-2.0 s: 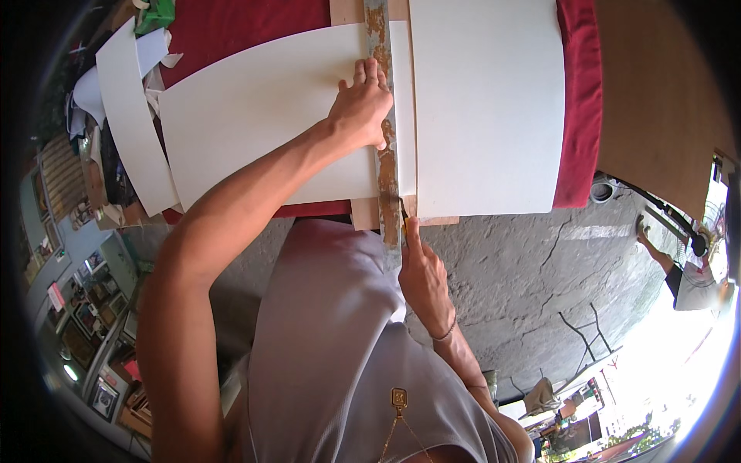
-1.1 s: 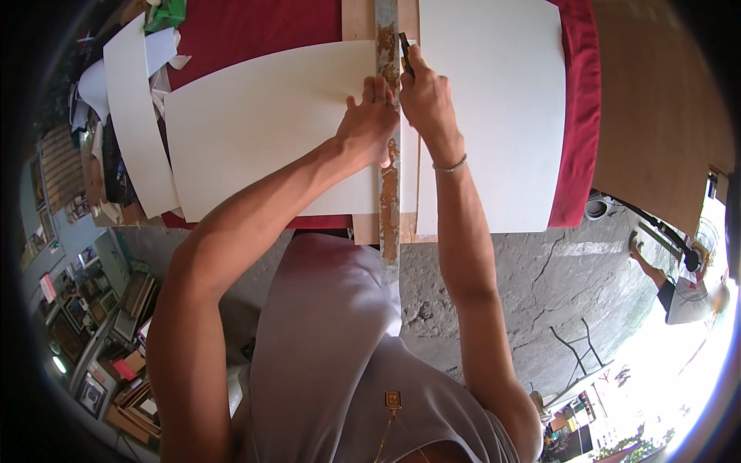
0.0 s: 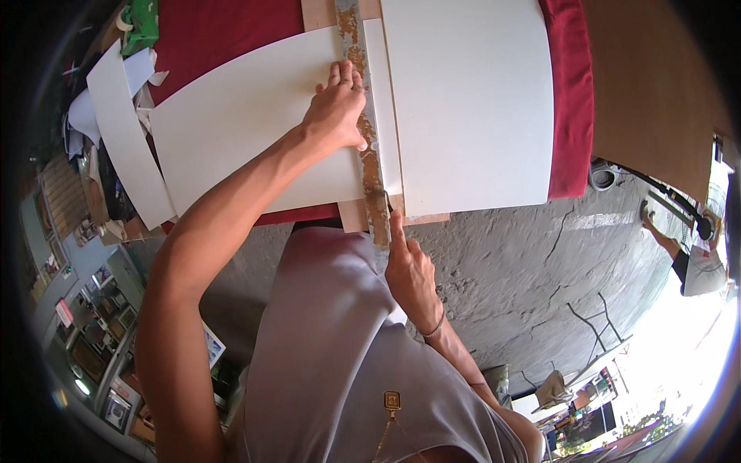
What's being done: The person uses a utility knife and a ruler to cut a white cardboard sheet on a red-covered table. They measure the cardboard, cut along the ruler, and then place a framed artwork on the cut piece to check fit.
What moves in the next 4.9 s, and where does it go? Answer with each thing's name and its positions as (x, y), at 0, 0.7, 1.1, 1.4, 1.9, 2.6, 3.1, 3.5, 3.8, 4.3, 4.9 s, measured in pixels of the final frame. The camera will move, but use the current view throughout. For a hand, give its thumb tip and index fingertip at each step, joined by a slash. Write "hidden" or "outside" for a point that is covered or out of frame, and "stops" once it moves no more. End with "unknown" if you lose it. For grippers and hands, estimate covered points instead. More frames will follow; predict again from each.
yellow utility knife: (390, 206) (412, 244) (452, 239) (485, 225) (431, 243) (472, 244) (573, 222) (591, 217) (590, 214) (557, 220) (442, 224)
long rusty metal ruler: (366, 122) (362, 129) (404, 92) (428, 55) (383, 32) (414, 61) (519, 76) (541, 70) (533, 60) (502, 72) (397, 75)
white cardboard sheet: (255, 122) (255, 122) (266, 118) (263, 121) (111, 160) (128, 147) stops
white cardboard sheet: (469, 102) (469, 102) (469, 102) (469, 102) (469, 102) (469, 102) (471, 85) (468, 79) (486, 76) (284, 61) (296, 88)
narrow white cardboard strip: hidden (389, 145) (389, 145) (389, 145) (389, 145) (389, 145) (389, 145) (393, 185) (401, 158) (334, 197) (341, 216)
left hand: (356, 145)/(352, 75) (334, 141)/(305, 94) (239, 191)/(244, 203) (238, 187)/(246, 191) (85, 248)/(85, 228) (157, 123)/(146, 119) (438, 61)/(385, 13) (434, 44)/(364, 15) (440, 36)/(418, 26) (240, 121)/(232, 112) (262, 171)/(267, 175)
right hand: (397, 252)/(402, 211) (393, 246)/(404, 247) (431, 241)/(441, 237) (466, 231)/(475, 233) (411, 235)/(419, 246) (445, 244)/(461, 254) (543, 236)/(563, 229) (564, 230)/(580, 223) (565, 225)/(580, 228) (529, 235)/(546, 228) (419, 234)/(435, 233)

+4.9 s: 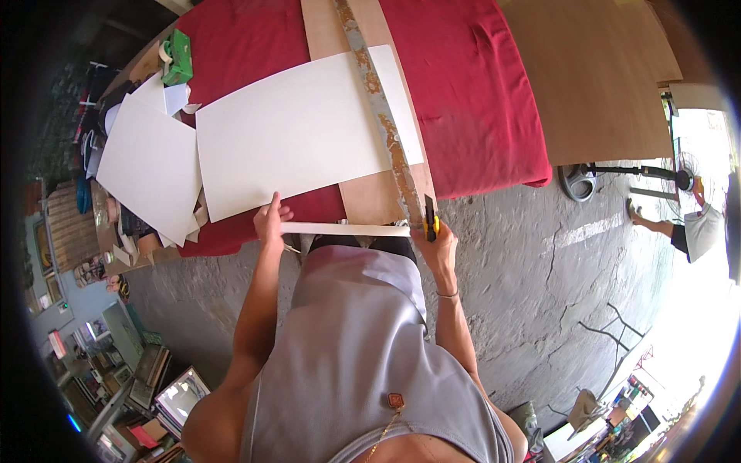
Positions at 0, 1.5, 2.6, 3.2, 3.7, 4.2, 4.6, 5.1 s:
yellow utility knife: (432, 222) (469, 155) stops
left hand: (276, 192)/(278, 201) (383, 95)/(357, 71) stops
right hand: (413, 233)/(428, 232) (393, 200)/(408, 179) stops

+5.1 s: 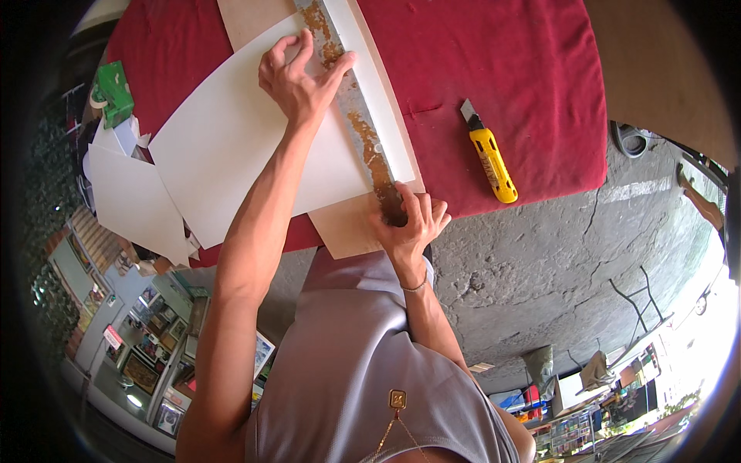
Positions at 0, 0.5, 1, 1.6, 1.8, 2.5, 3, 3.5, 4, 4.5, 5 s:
yellow utility knife: (491, 157) (491, 157) (491, 157) (491, 157) (481, 141) (353, 28) (357, 36) (385, 142) (414, 215) (356, 24) (357, 38)
long rusty metal ruler: (353, 104) (355, 106) (356, 108) (363, 109) (364, 112) (362, 102) (366, 105) (370, 117) (370, 116) (368, 109) (373, 113)
left hand: (352, 60)/(312, 37) (355, 59)/(314, 37) (356, 56)/(314, 33) (344, 128)/(329, 53) (345, 133)/(327, 58) (349, 135)/(331, 62) (351, 134)/(334, 62) (347, 132)/(329, 61) (349, 134)/(330, 61) (350, 133)/(330, 67) (351, 132)/(335, 60)
right hand: (381, 213)/(398, 186) (381, 212)/(399, 186) (379, 205)/(399, 183) (391, 203)/(407, 181) (472, 161)/(488, 132) (349, 27)/(353, 9) (348, 25)/(352, 21) (395, 170)/(398, 135) (428, 238)/(425, 205) (352, 19)/(354, 7) (349, 25)/(350, 22)

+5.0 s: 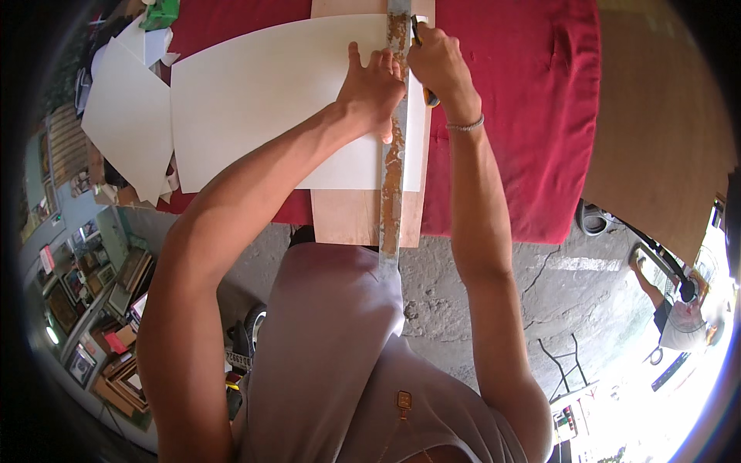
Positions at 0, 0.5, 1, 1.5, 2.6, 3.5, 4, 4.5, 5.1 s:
yellow utility knife: (421, 60) (405, 195) (487, 205) (489, 211) (489, 211) (489, 211) (496, 190) (533, 219) (509, 270)
long rusty metal ruler: (396, 125) (395, 123) (399, 98) (396, 21) (442, 85) (581, 91) (589, 114) stops
white cardboard sheet: (289, 102) (289, 102) (289, 102) (282, 91) (185, 81) (156, 98) stops
narrow white cardboard strip: hidden hidden (444, 127) (444, 127) (444, 127) (446, 95) (393, 112) (301, 233) hidden
long plywood board: (347, 216) (347, 216) (347, 216) (347, 216) (347, 216) (347, 216) (347, 216) (347, 216) (382, 57)
left hand: (376, 134)/(389, 68) (376, 134)/(389, 65) (383, 125)/(388, 57) (254, 157)/(247, 171) (110, 113)/(101, 123) (428, 141)/(417, 108) (330, 139)/(332, 132) (300, 213)/(299, 214) (314, 207)/(306, 208)
right hand: (419, 46)/(419, 44) (405, 221)/(417, 191) (479, 213)/(497, 181) (384, 238)/(403, 211) (391, 270)/(407, 265) (533, 227)/(545, 222) (447, 186)/(482, 171) (528, 193)/(521, 186) (480, 248)/(482, 243)

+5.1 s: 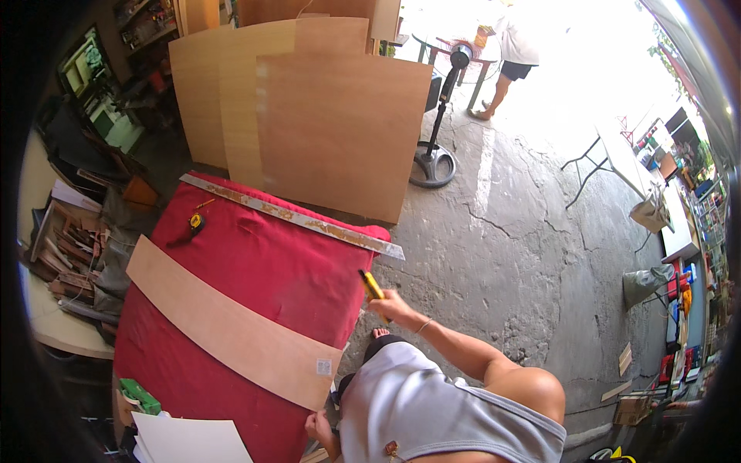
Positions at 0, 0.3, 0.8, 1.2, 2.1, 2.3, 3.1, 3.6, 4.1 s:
yellow utility knife: (373, 287) (325, 344) (302, 328) (296, 326) (366, 349) (370, 336) (314, 281) (280, 265) (291, 266)
narrow white cardboard strip: hidden hidden hidden hidden (344, 423) (344, 424) (336, 401) (323, 408) hidden
long plywood board: (226, 328) (227, 325) (229, 327) (226, 328) (273, 354) (266, 341) (244, 295) stops
left hand: (321, 410)/(322, 416) (312, 401)/(315, 406) (295, 398)/(301, 396) (271, 388)/(288, 396) (342, 409)/(356, 413) (342, 403)/(357, 404) (334, 394)/(323, 418) (373, 445)/(383, 441) outside
right hand: (368, 306)/(368, 303) (330, 356)/(334, 347) (306, 345)/(312, 337) (299, 344)/(305, 341) (365, 360)/(370, 355) (364, 348)/(370, 343) (320, 288)/(322, 285) (288, 273)/(280, 251) (221, 415)/(221, 398)

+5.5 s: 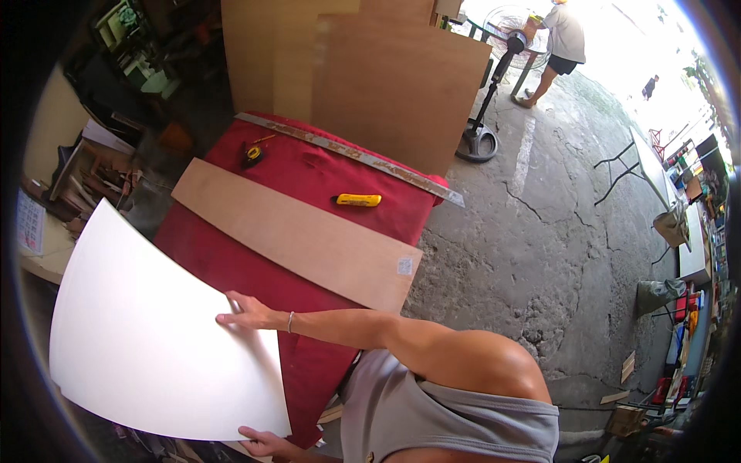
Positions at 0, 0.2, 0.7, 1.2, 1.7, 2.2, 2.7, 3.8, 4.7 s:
white cardboard sheet: (162, 341) (177, 321) (230, 341) (225, 334) (225, 324) (222, 324) (221, 321) (211, 318) (208, 232)
left hand: (241, 429)/(238, 426) (254, 405)/(247, 405) (259, 397)/(257, 401) (251, 400)/(248, 399) (200, 462)/outside outside (169, 460)/(156, 457) (257, 398)/(248, 400) (205, 365)/(198, 360)
right hand: (220, 319)/(228, 296) (240, 284)/(247, 267) (277, 291)/(276, 272) (281, 291)/(280, 271) (281, 286)/(280, 271) (279, 286)/(279, 272) (276, 283)/(275, 270) (276, 274)/(273, 269) (303, 221)/(299, 214)

